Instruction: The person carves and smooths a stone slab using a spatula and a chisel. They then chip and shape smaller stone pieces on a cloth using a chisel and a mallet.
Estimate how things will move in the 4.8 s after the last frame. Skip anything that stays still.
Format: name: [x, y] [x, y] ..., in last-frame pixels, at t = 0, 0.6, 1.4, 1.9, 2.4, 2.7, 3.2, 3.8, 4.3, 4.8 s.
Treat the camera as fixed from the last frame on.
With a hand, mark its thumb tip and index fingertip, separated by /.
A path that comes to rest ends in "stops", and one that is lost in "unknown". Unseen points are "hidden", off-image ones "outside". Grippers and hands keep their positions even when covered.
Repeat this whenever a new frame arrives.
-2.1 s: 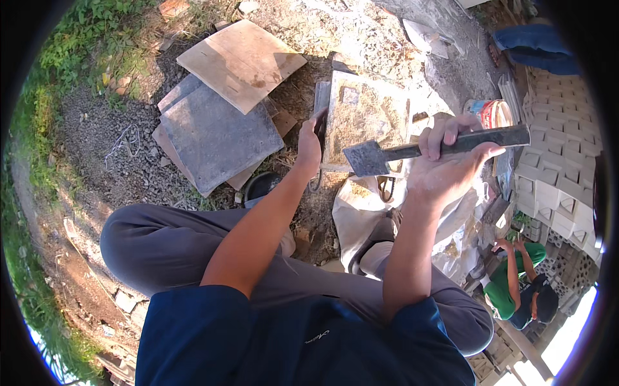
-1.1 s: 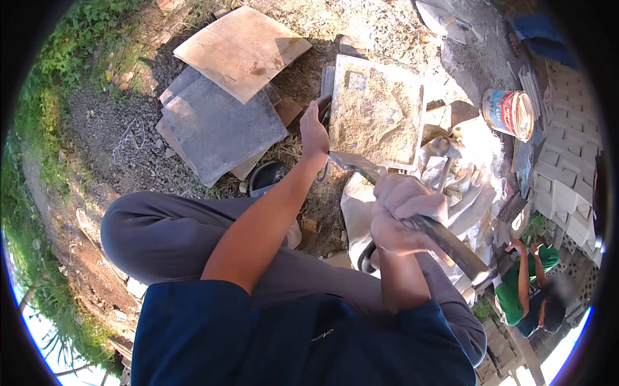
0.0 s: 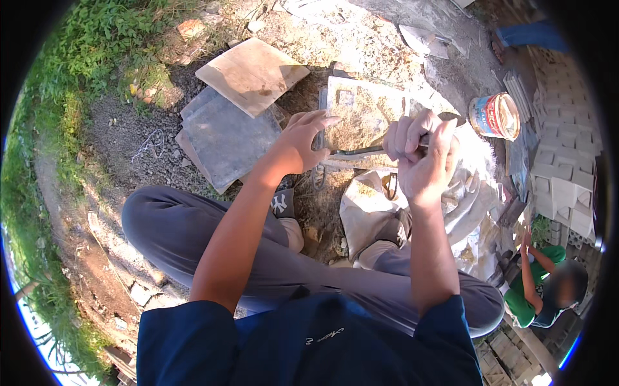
flat wide-bladed metal chisel: [382, 150] [358, 159] [359, 153] [358, 152] [355, 149] [431, 152] [411, 157] [404, 157] [407, 149] [403, 147]
left hand: [323, 142]/[336, 117] [354, 158]/[345, 146] [353, 152]/[347, 144] [354, 155]/[343, 144] [358, 157]/[344, 148] [364, 133]/[359, 118] [349, 115]/[337, 102] [340, 108]/[332, 96] [339, 158]/[334, 113] [332, 170]/[336, 116]
right hand: [455, 130]/[413, 148] [390, 145]/[377, 159] [382, 141]/[381, 158] [379, 138]/[373, 134] [383, 127]/[377, 135] [503, 129]/[472, 146] [459, 125]/[442, 155] [444, 127]/[431, 158] [448, 117]/[431, 148] [445, 113]/[425, 143]

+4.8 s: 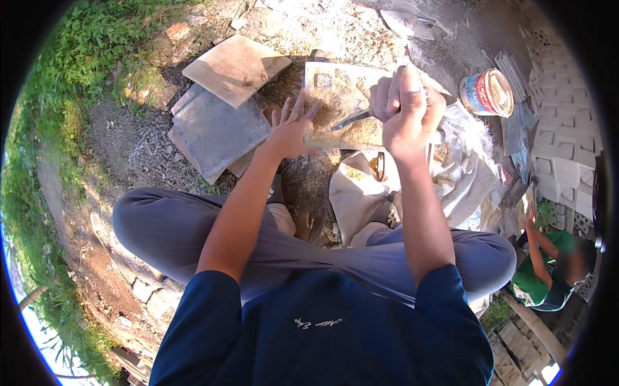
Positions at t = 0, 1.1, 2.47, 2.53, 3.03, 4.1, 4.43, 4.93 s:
flat wide-bladed metal chisel: [366, 115] [396, 119] [455, 143] [464, 145] [468, 147] [433, 150] [422, 154] [424, 140]
left hand: [319, 158]/[320, 104] [318, 160]/[316, 102] [339, 134]/[319, 104] [349, 138]/[332, 106] [365, 107]/[363, 82] [351, 117]/[351, 91] [344, 120]/[346, 97] [344, 113]/[342, 93]
right hand: [403, 74]/[391, 110] [448, 68]/[428, 96] [533, 151]/[508, 151] [537, 156]/[513, 156] [534, 156]/[514, 156] [485, 163]/[474, 155] [466, 158]/[459, 155] [494, 177]/[485, 163]

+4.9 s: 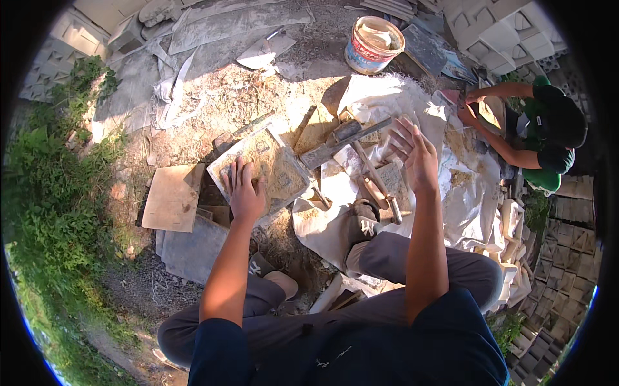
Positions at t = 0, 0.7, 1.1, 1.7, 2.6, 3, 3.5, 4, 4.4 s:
square plastering float with handle: [391, 183] [391, 183] [391, 183] [391, 183] [407, 203] [449, 203] stops
wooden-handled mallet: [366, 160] [366, 160] [366, 160] [366, 160] [367, 167] [360, 168] [374, 152] [357, 169] [356, 167]
left hand: [261, 179]/[249, 164] [217, 149]/[202, 124] [341, 151]/[331, 122] [364, 175]/[367, 161] [360, 180]/[376, 164] [360, 170]/[370, 167] [377, 160]/[385, 155] [351, 162]/[357, 157] [347, 150]/[344, 141]
right hand: [417, 130]/[403, 121] [548, 213]/[546, 183] [541, 285]/[548, 256] [436, 215]/[437, 204] [411, 210]/[417, 213] [452, 210]/[455, 212] [452, 198]/[452, 196] [386, 174]/[380, 170] [378, 175]/[373, 172]

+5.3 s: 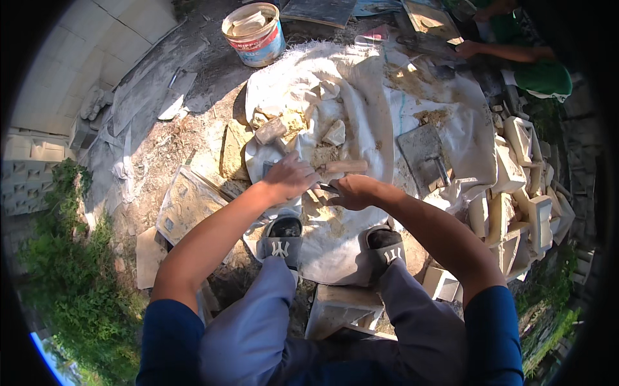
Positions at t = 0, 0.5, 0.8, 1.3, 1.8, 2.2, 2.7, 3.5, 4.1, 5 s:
flat wide-bladed metal chisel: [324, 188] [391, 156] [402, 157] [401, 157] [401, 156] [403, 157] [373, 184] [347, 168] [355, 172] [354, 169]
wooden-handled mallet: [286, 154] [285, 152] [290, 155] [235, 143] [224, 151] stops
spatula with thick wooden handle: [336, 167] [335, 167] [338, 149] [264, 153] [248, 156] stops
small pale stone chunk: [335, 133] [335, 133] [335, 133] [335, 133] [339, 128] [350, 147] [313, 177] [321, 177] stops
left hand: [315, 185]/[310, 178] [326, 174]/[325, 158] [328, 167]/[323, 153] [262, 163]/[262, 149] [342, 138]/[328, 125] [337, 158]/[348, 141] [320, 184]/[310, 168] [323, 179]/[315, 171] stops
right hand: [331, 198]/[337, 189] [392, 176]/[401, 187] [398, 175]/[404, 189] [398, 172]/[404, 187] [400, 173]/[405, 185] [402, 175]/[407, 185] [382, 198]/[384, 206] [365, 193]/[369, 193] [363, 193]/[370, 195] [369, 190]/[376, 194]

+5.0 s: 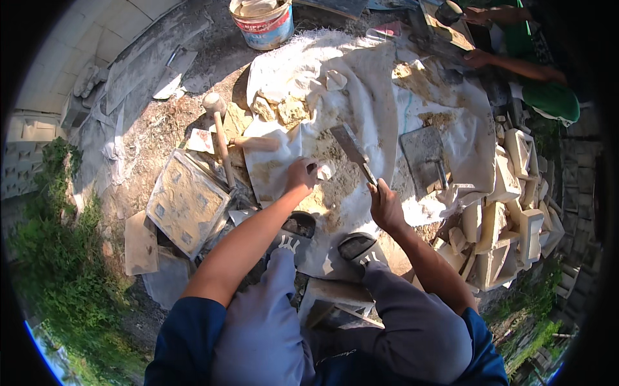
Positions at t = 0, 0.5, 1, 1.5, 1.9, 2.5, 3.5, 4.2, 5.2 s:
flat wide-bladed metal chisel: [364, 167] [362, 175] [356, 180] [358, 181] [359, 178] [361, 181] [349, 183] [362, 185] [363, 189]
left hand: [321, 169]/[317, 161] [325, 172]/[321, 167] [326, 173]/[322, 170] [323, 174]/[317, 174] [324, 173]/[318, 174] [329, 173]/[326, 178] [322, 176]/[319, 177] [327, 177]/[319, 165] [328, 173]/[322, 159]
right hand: [372, 188]/[378, 193] [371, 195]/[377, 198] [367, 199]/[372, 202] [366, 199]/[371, 203] [367, 194]/[370, 195] [368, 197]/[372, 201] [363, 200]/[367, 202] [372, 203]/[377, 213] [369, 206]/[376, 217]

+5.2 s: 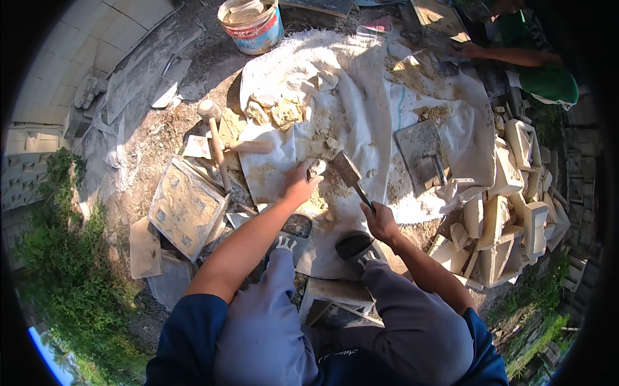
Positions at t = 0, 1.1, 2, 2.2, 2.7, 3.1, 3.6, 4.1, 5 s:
flat wide-bladed metal chisel: [357, 187] [356, 181] [368, 173] [352, 182] [355, 182] [367, 167] [377, 155] [360, 180] [372, 153]
left hand: [321, 174]/[315, 160] [321, 179]/[317, 173] [324, 174]/[319, 172] [319, 174]/[317, 175] stops
right hand: [363, 204]/[372, 215] [363, 199]/[369, 208] [366, 193]/[370, 195] [362, 200]/[368, 204] [361, 197]/[366, 202] [363, 188]/[366, 193] [371, 179]/[373, 186] [368, 195]/[373, 206] [373, 176]/[371, 188]

